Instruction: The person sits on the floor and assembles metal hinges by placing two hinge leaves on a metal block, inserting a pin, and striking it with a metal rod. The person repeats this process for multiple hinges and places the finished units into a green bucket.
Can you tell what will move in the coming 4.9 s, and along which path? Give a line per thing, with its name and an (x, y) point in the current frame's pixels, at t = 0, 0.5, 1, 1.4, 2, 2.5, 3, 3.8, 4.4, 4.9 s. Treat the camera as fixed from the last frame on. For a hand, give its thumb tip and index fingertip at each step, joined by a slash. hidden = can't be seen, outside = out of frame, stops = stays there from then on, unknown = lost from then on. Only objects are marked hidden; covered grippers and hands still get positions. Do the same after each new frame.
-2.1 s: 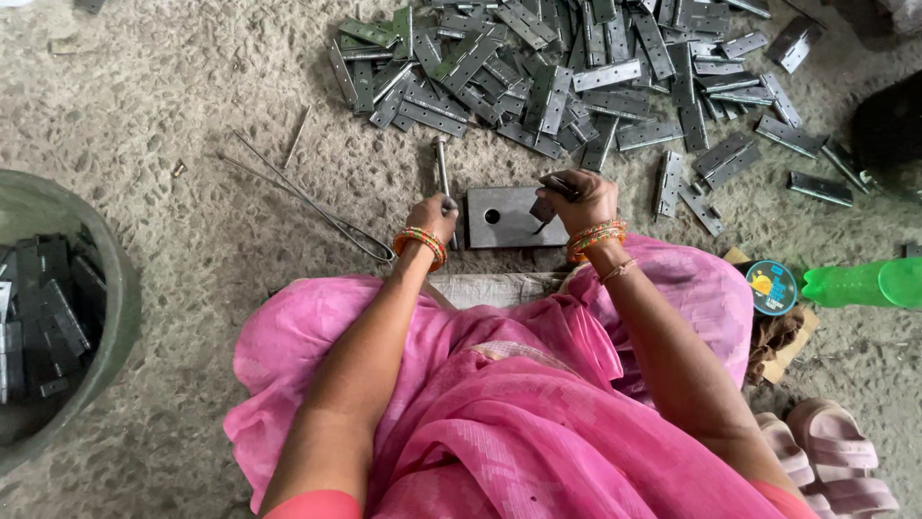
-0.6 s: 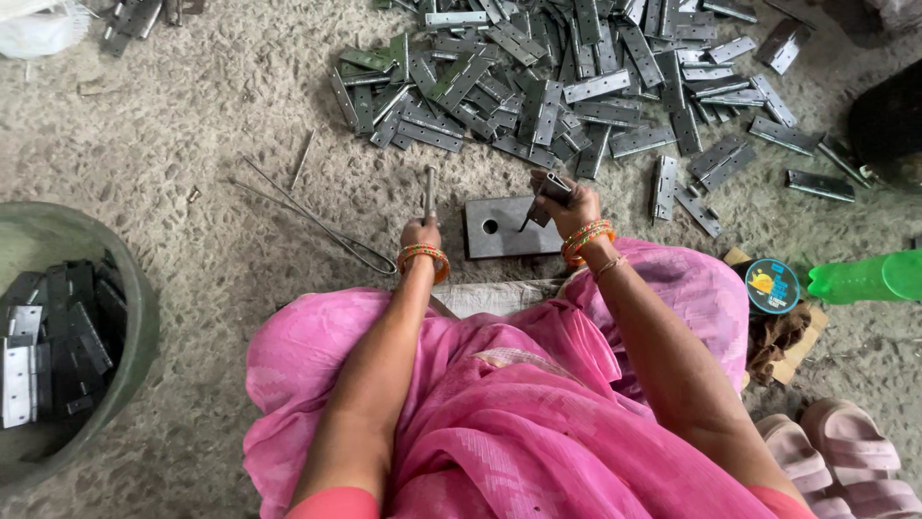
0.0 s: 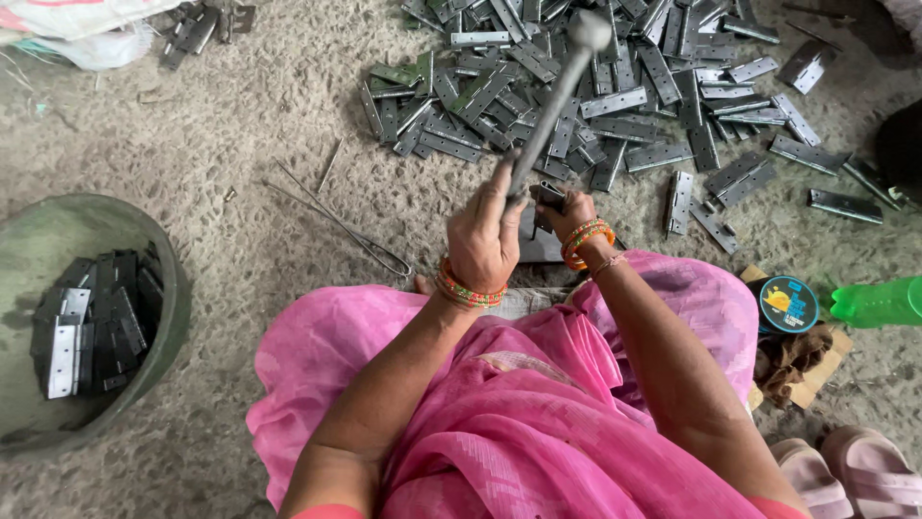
metal striking rod with a head: (555, 108) (540, 79) (557, 216) (356, 47) (536, 47) (550, 210) (513, 103) (587, 151) (195, 119) (563, 149)
left hand: (514, 204)/(503, 167) (499, 175)/(492, 143) (526, 250)/(521, 222) (478, 202)/(455, 153) (501, 159)/(489, 120) (515, 243)/(509, 228) (509, 184)/(487, 137) (542, 200)/(540, 166) (435, 189)/(399, 131) (528, 204)/(520, 176)

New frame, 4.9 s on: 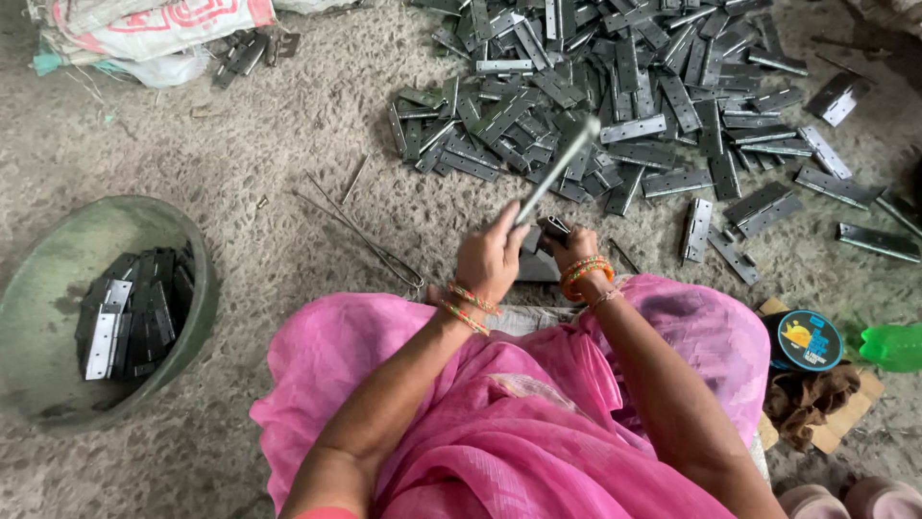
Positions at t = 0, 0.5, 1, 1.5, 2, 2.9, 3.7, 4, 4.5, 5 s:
metal striking rod with a head: (555, 170) (561, 218) (454, 189) (434, 217) (438, 227) stops
dark steel hinge: (552, 232) (546, 214) (474, 252) (474, 252) (481, 241) (480, 214) (516, 227) (539, 248) (561, 216) (518, 202)
left hand: (527, 222)/(521, 195) (534, 253)/(533, 229) (451, 213)/(450, 211) (440, 236)/(433, 240) (485, 243)/(496, 230) (478, 224)/(463, 219) (517, 245)/(504, 239) (536, 270)/(523, 262) (538, 258)/(533, 235) (516, 251)/(503, 228)
right hand: (541, 232)/(539, 215) (543, 219)/(544, 208) (559, 248)/(549, 241) (542, 259)/(542, 251) (547, 257)/(546, 249) (536, 259)/(535, 250) (552, 251)/(547, 245) (547, 241)/(541, 248) (567, 227)/(547, 218) (544, 211)/(516, 212)

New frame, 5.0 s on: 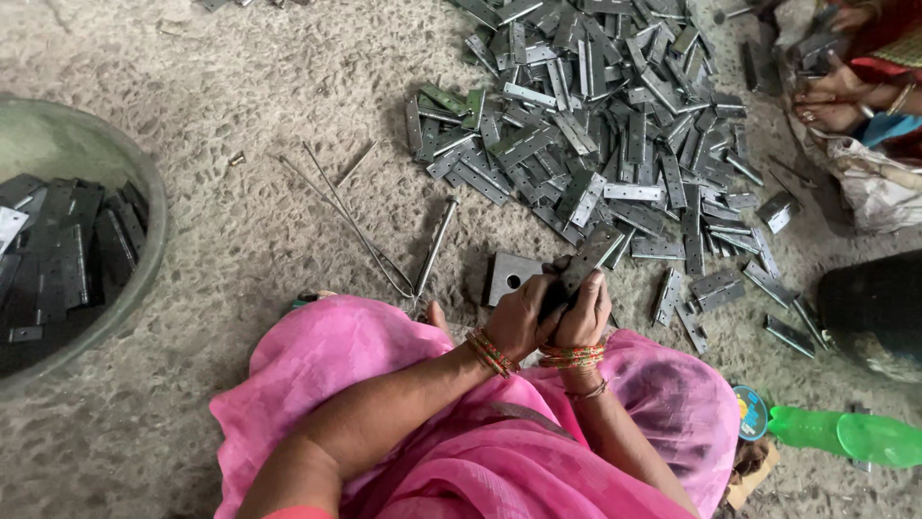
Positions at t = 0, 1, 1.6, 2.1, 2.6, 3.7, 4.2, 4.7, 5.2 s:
dark steel hinge: (585, 262) (521, 329) (593, 102) hidden hidden hidden hidden hidden hidden
steel hinge with protruding pin: (582, 199) (582, 199) (582, 199) (582, 199) (582, 199) (591, 197) (572, 259) (575, 280) (575, 280)
left hand: (564, 306)/(552, 279) (514, 331)/(508, 326) (575, 73)/(578, 78) (551, 320)/(545, 315) (547, 298)/(544, 292) (577, 208)/(575, 204) (530, 283)/(533, 280) (514, 295)/(511, 288) (560, 259)/(565, 244)
right hand: (602, 275)/(567, 266) (622, 288)/(612, 282) (620, 279)/(611, 274) (673, 267)/(664, 262) (686, 258)/(680, 255) (674, 253)/(676, 250) (650, 245)/(654, 242) (659, 251)/(661, 248) (661, 251)/(663, 248)

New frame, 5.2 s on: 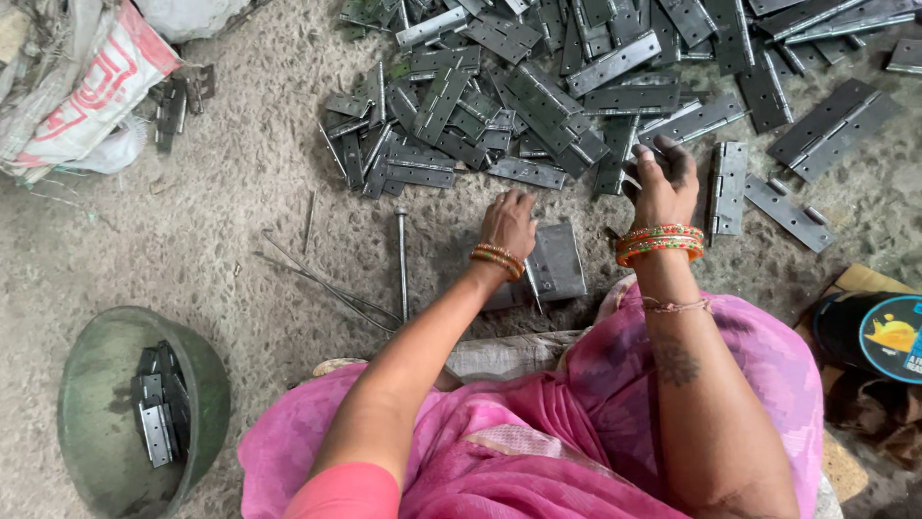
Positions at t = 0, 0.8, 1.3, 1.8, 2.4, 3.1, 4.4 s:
grey steel hinge: (526, 172) (531, 171) (490, 182) (489, 187) (488, 196) (482, 248) (459, 220)
left hand: (532, 220)/(529, 198) (533, 191)/(551, 185) (458, 220)/(485, 206) (490, 213)/(465, 189) (490, 206)/(483, 195) (486, 276)/(470, 260) (472, 207)/(465, 210)
right hand: (648, 152)/(659, 139) (641, 154)/(650, 139) (630, 159)/(638, 141) (627, 162)/(634, 145) (594, 174)/(598, 159) (540, 216)/(553, 201) (551, 216)/(558, 201)

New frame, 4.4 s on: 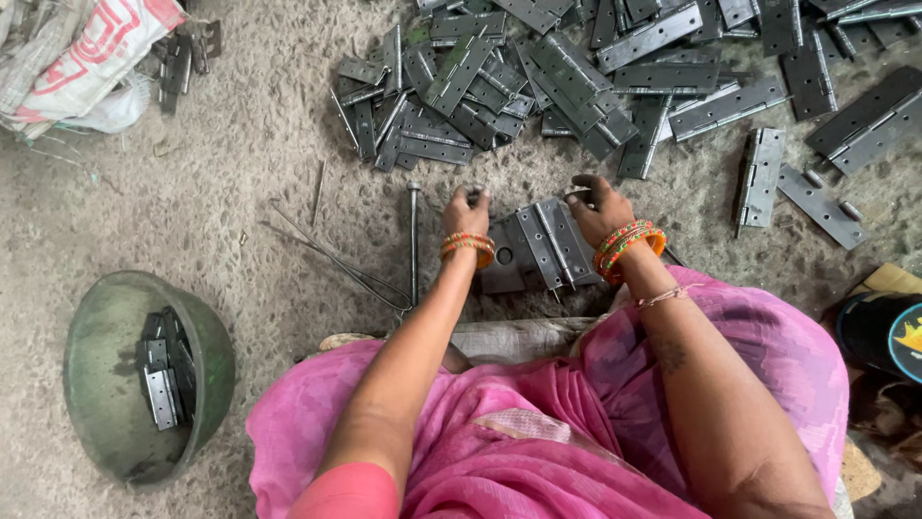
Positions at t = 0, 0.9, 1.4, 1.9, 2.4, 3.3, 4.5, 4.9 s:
grey steel hinge: (474, 198) (487, 176) (492, 273) (496, 288) (513, 291) (512, 328) (522, 319) (532, 312)
left hand: (488, 185)/(481, 187) (501, 200)/(500, 196) (491, 306)/(494, 286) (483, 337)/(474, 289) (483, 331)/(474, 299) (481, 337)/(495, 316) (467, 341)/(476, 319) (479, 330)/(477, 316)
right hand: (571, 199)/(578, 183) (568, 196)/(567, 181) (519, 253)/(515, 227) (533, 282)/(540, 256) (562, 291)/(568, 269) (511, 330)/(506, 297) (553, 294)/(547, 259) (562, 286)/(558, 254)

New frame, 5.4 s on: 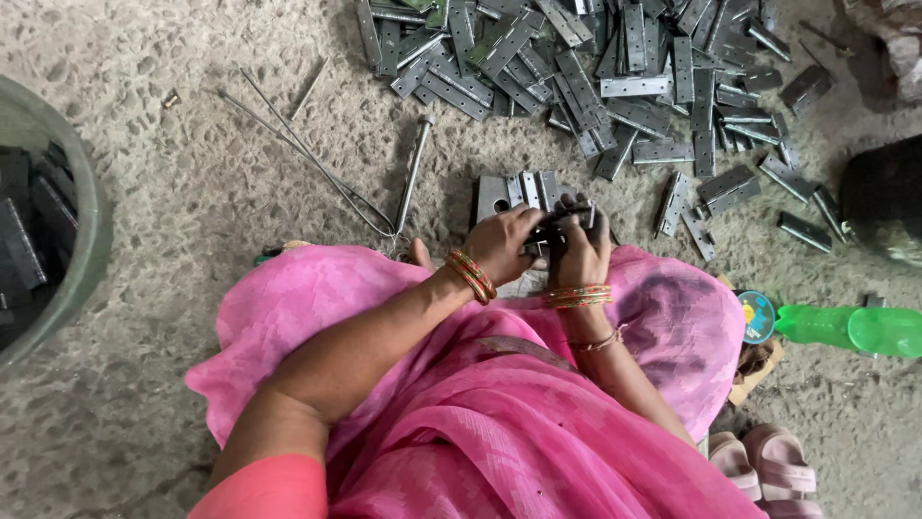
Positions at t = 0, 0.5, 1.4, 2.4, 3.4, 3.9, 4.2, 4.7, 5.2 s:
grey steel hinge: (559, 223) (497, 193) (473, 196) (493, 151) (483, 172) (485, 172) (493, 150) (480, 163) (503, 187)
left hand: (542, 255)/(540, 220) (504, 209)/(498, 196) (478, 207)/(465, 203) (497, 152)/(486, 158) (493, 177)/(472, 198) (496, 175)/(473, 195) (499, 153)/(484, 166) (489, 165)/(472, 181) (495, 179)/(497, 187)
right hand: (574, 220)/(581, 198) (572, 221)/(580, 204) (543, 221)/(551, 198) (549, 217)/(553, 203) (548, 219)/(551, 206) (551, 219)/(551, 205) (552, 218)/(552, 205) (554, 214)/(554, 201) (543, 230)/(548, 211)

